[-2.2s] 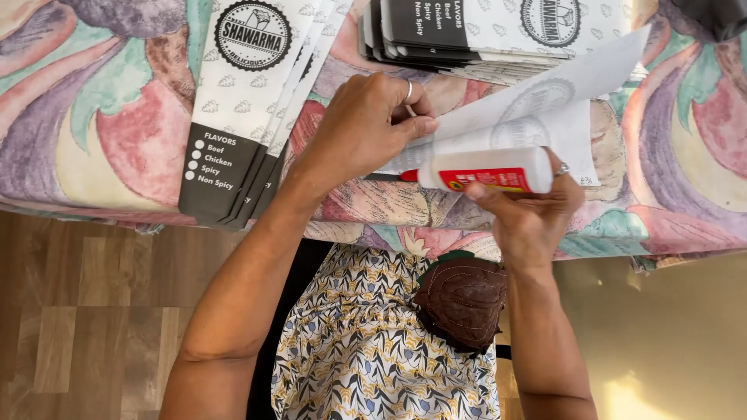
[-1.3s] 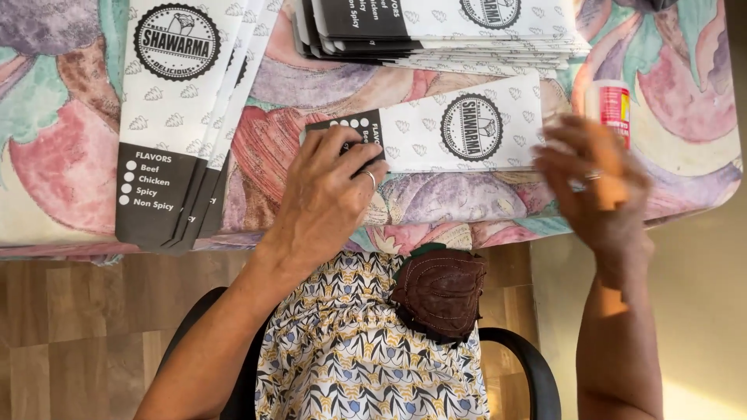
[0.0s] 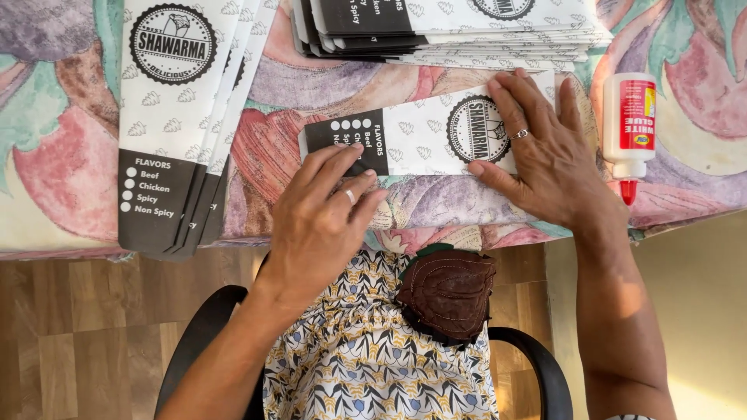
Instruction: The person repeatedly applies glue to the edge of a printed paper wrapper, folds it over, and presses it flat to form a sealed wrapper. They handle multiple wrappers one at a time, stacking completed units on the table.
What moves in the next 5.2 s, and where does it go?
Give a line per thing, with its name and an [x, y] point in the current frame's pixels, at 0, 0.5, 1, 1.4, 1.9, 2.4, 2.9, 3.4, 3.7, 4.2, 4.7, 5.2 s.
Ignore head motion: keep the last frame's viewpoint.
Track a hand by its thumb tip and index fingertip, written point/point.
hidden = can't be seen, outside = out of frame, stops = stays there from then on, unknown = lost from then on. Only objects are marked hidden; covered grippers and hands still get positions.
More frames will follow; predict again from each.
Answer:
white glue bottle with red cap: [630, 126] [630, 126] [630, 126] [630, 126] [630, 126] [630, 126] [630, 126] [660, 139] [697, 167] [651, 177] [529, 166] [372, 145]
printed shawarma paper wrapper: [432, 132] [429, 132] [433, 130] [415, 188] [154, 103] stops
printed shawarma paper wrapper: [455, 12] [455, 12] [455, 12] [455, 12] [427, 123] [444, 133] [449, 132] [445, 132] [444, 137] [444, 135] [439, 131] [449, 128]
left hand: [385, 192]/[368, 175] [424, 161]/[374, 98] [434, 188]/[374, 98] [375, 224]/[378, 210] [155, 111]/[79, 69] [372, 173]/[385, 164] [383, 168]/[385, 163] [373, 144]/[373, 145] [370, 133]/[363, 125] [370, 125]/[357, 122] [367, 110]/[345, 116] [362, 107]/[350, 113]
right hand: [475, 164]/[490, 80] [465, 167]/[483, 77] [536, 153]/[562, 88] [558, 28]/[546, 4] [477, 150]/[462, 148] [529, 180]/[527, 173] [529, 176]/[530, 176] [633, 168]/[695, 122] [689, 173]/[704, 148] [642, 189]/[708, 204] [521, 182]/[572, 151] [364, 163]/[388, 129]

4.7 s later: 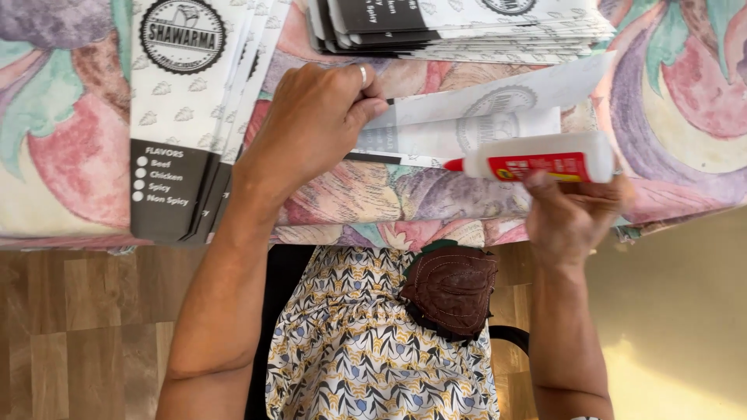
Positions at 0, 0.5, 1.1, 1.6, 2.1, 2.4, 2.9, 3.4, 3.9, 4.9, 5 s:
white glue bottle with red cap: [539, 161] [393, 138] [637, 132] [633, 142] [633, 142] [633, 142] [633, 142] [633, 142] [633, 142] [668, 161] [651, 157]
printed shawarma paper wrapper: [453, 126] [461, 123] [444, 132] [445, 131] [447, 130] [440, 134] [439, 137] [456, 177] [187, 95] stops
printed shawarma paper wrapper: [467, 12] [467, 12] [467, 12] [467, 12] [467, 12] [467, 12] [467, 12] [467, 12] [478, 38] [450, 122] [451, 120]
left hand: [383, 106]/[363, 111] [379, 103]/[366, 109] [381, 165]/[366, 175] [384, 164]/[372, 170] [377, 179]/[387, 156] [421, 158]/[411, 155] [406, 164]/[344, 94] [429, 230]/[396, 197] [131, 132]/[95, 106] [393, 157]/[395, 141] [389, 141]/[390, 133]
right hand: [531, 178]/[581, 146] [381, 156]/[404, 123] [635, 119]/[655, 111] [516, 173]/[520, 176] [473, 156]/[479, 84] [481, 170]/[497, 86] [505, 171]/[536, 92] [610, 109]/[585, 67] [512, 72]/[506, 78] [646, 176]/[702, 157] [633, 174]/[676, 151]

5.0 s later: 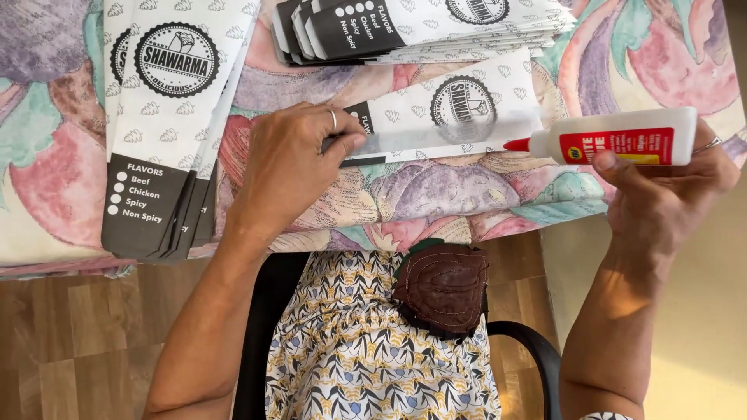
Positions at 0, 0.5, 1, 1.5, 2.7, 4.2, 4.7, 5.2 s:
white glue bottle with red cap: [614, 139] [643, 134] [425, 145] [590, 103] [577, 92] stops
printed shawarma paper wrapper: [420, 119] [429, 118] [416, 114] [405, 125] [409, 122] [402, 120] [399, 121] [222, 101]
printed shawarma paper wrapper: [438, 16] [438, 16] [438, 16] [438, 16] [438, 16] [438, 16] [438, 16] [439, 46]
left hand: [361, 143]/[361, 136] [357, 120]/[352, 119] [349, 119]/[333, 129] [361, 166]/[361, 155] [348, 158]/[343, 151] [354, 147]/[292, 92] [339, 148]/[367, 100] [140, 123]/[97, 91]
right hand: [600, 157]/[638, 131] [626, 145]/[682, 130] [436, 157]/[453, 141] [639, 89]/[660, 79] [489, 155]/[495, 159] [477, 150]/[492, 61] [585, 114]/[556, 80] [478, 52]/[467, 56]

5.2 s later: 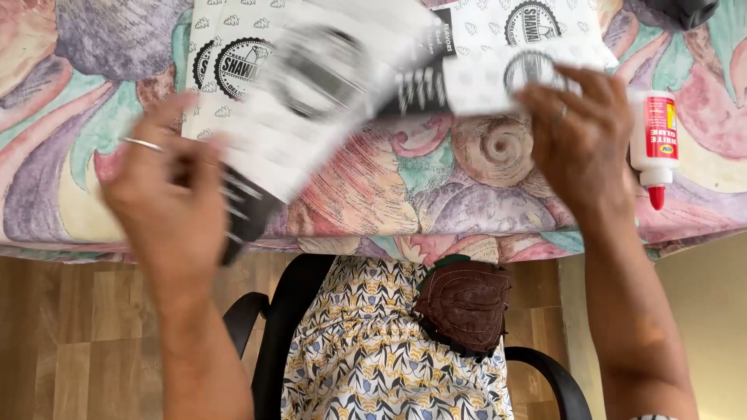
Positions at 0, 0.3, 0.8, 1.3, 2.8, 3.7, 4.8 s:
white glue bottle with red cap: [656, 140] [656, 140] [736, 157] [677, 187] [654, 154] [664, 153] [664, 153]
printed shawarma paper wrapper: [294, 117] [238, 127] stops
printed shawarma paper wrapper: [490, 79] [467, 154] [464, 155] [472, 148] [467, 160] [462, 153] [464, 187]
left hand: [220, 131]/[192, 101] [209, 113]/[210, 109] [411, 182]/[411, 171] [403, 143]/[396, 138] [414, 196]/[406, 188] [402, 206]/[410, 185] [442, 213]/[436, 210]
right hand: [528, 88]/[517, 91] [569, 163]/[576, 144] [694, 174]/[723, 154] [638, 195]/[676, 193] [665, 145]/[663, 142] [473, 168]/[462, 116] [564, 89]/[567, 63]

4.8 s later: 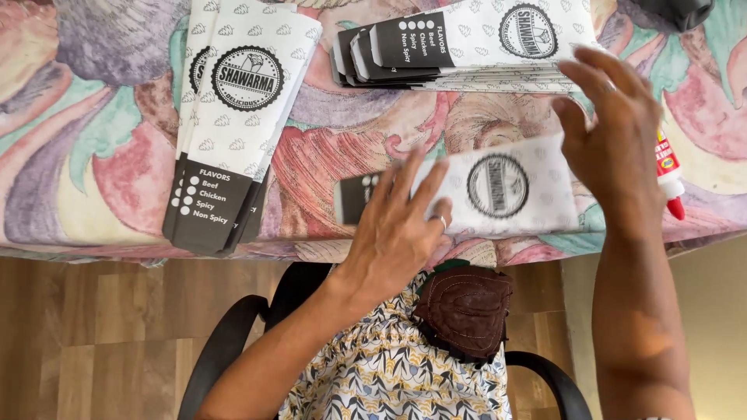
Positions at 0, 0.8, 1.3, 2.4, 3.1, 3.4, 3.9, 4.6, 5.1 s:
white glue bottle with red cap: [666, 163] [651, 151] [709, 199] [480, 182] [655, 162] [656, 170] stops
printed shawarma paper wrapper: [461, 190] [236, 129] [236, 129] [236, 129] [236, 129] [236, 129] [236, 129] [236, 129] hidden
printed shawarma paper wrapper: [488, 35] [488, 35] [474, 162] [477, 151] [466, 161] [475, 157] [475, 159] [383, 157] [236, 126]
printed shawarma paper wrapper: hidden [481, 54] [481, 54] [481, 54] [481, 54] [481, 54] [481, 54] [481, 54] [483, 121]
left hand: [439, 216]/[433, 212] [399, 184]/[405, 174] [419, 172]/[407, 176] [419, 139]/[394, 149] [443, 243]/[450, 177] [445, 250]/[456, 178] [405, 253]/[366, 166] [316, 189]/[307, 185] [287, 140]/[298, 124]
right hand: [559, 93]/[561, 66] [648, 161]/[693, 129] [679, 209]/[706, 188] [465, 198]/[507, 173] [667, 147]/[681, 134] [474, 240]/[485, 178] [566, 228]/[574, 188] [552, 85]/[554, 71] [515, 163]/[504, 164]

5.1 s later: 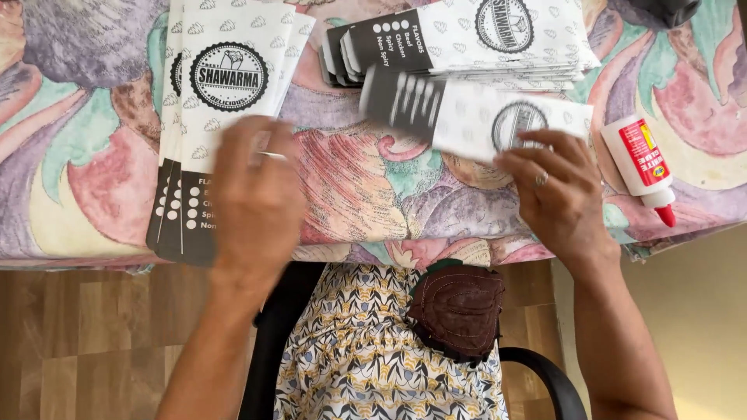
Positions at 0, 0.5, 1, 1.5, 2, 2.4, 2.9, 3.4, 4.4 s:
white glue bottle with red cap: [638, 163] [648, 175] [648, 180] [644, 185] [446, 187] [460, 240] [617, 218] [655, 166] [676, 118]
printed shawarma paper wrapper: [479, 119] [484, 147] [476, 162] [476, 165] [468, 157] [456, 167] [469, 154] [461, 179] [470, 110]
left hand: [276, 141]/[288, 123] [425, 177]/[431, 160] [408, 163]/[404, 161] [409, 149]/[402, 150] [406, 149]/[403, 155] [415, 203]/[423, 175] [429, 241]/[435, 183] [419, 234]/[421, 212] [413, 181]/[422, 167]
right hand: [509, 160]/[498, 162] [650, 174]/[674, 163] [630, 194]/[661, 175] [623, 198]/[650, 196] [439, 204]/[456, 182] [462, 251]/[469, 183] [627, 224]/[620, 201] [648, 163]/[653, 161] [552, 157]/[548, 149]

